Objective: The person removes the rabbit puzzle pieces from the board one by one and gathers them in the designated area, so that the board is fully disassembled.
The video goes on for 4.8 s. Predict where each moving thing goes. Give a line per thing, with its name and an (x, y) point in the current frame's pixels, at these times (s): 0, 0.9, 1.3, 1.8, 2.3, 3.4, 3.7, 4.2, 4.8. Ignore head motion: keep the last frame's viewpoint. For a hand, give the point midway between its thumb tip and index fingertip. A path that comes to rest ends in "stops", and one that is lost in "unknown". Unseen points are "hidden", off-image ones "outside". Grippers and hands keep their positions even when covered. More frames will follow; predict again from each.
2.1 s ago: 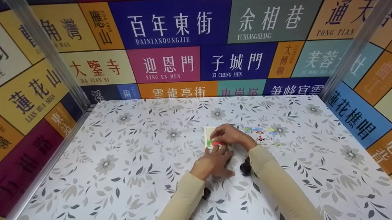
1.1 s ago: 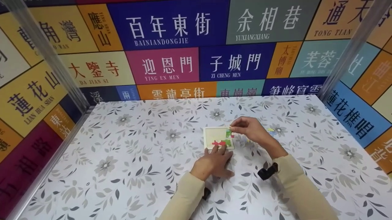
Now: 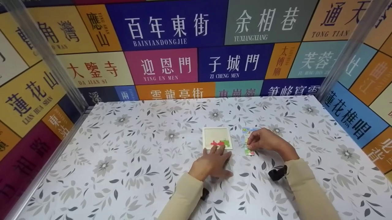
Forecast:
red puzzle piece: (217, 144) (217, 144) (217, 144) (217, 144) (217, 144) (216, 144) (216, 143) (216, 143) (228, 130)
right hand: (252, 144) (241, 134) (228, 129) (222, 136) (223, 139) (222, 139) (223, 139) (221, 137) (234, 126)

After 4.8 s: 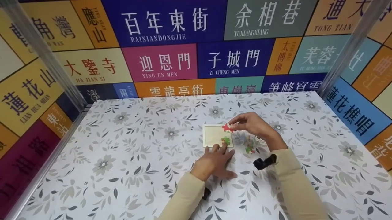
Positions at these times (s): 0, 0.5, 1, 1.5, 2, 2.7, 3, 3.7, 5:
red puzzle piece: (228, 128) (252, 139) (261, 148) stops
green and orange corner puzzle piece: (226, 141) (226, 141) (226, 141) (226, 141) (226, 141) (226, 141) (226, 141) (226, 140) (270, 141)
right hand: (234, 123) (257, 133) (266, 141) (266, 142) (263, 140) (235, 131) (230, 132) (229, 136) (274, 135)

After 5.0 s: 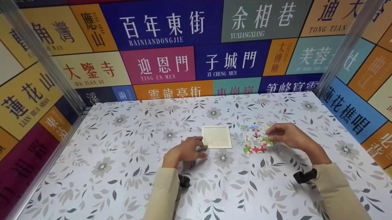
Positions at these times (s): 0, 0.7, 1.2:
green and orange corner puzzle piece: (268, 141) (274, 149) (273, 149)
right hand: (271, 135) (279, 142) (277, 143)

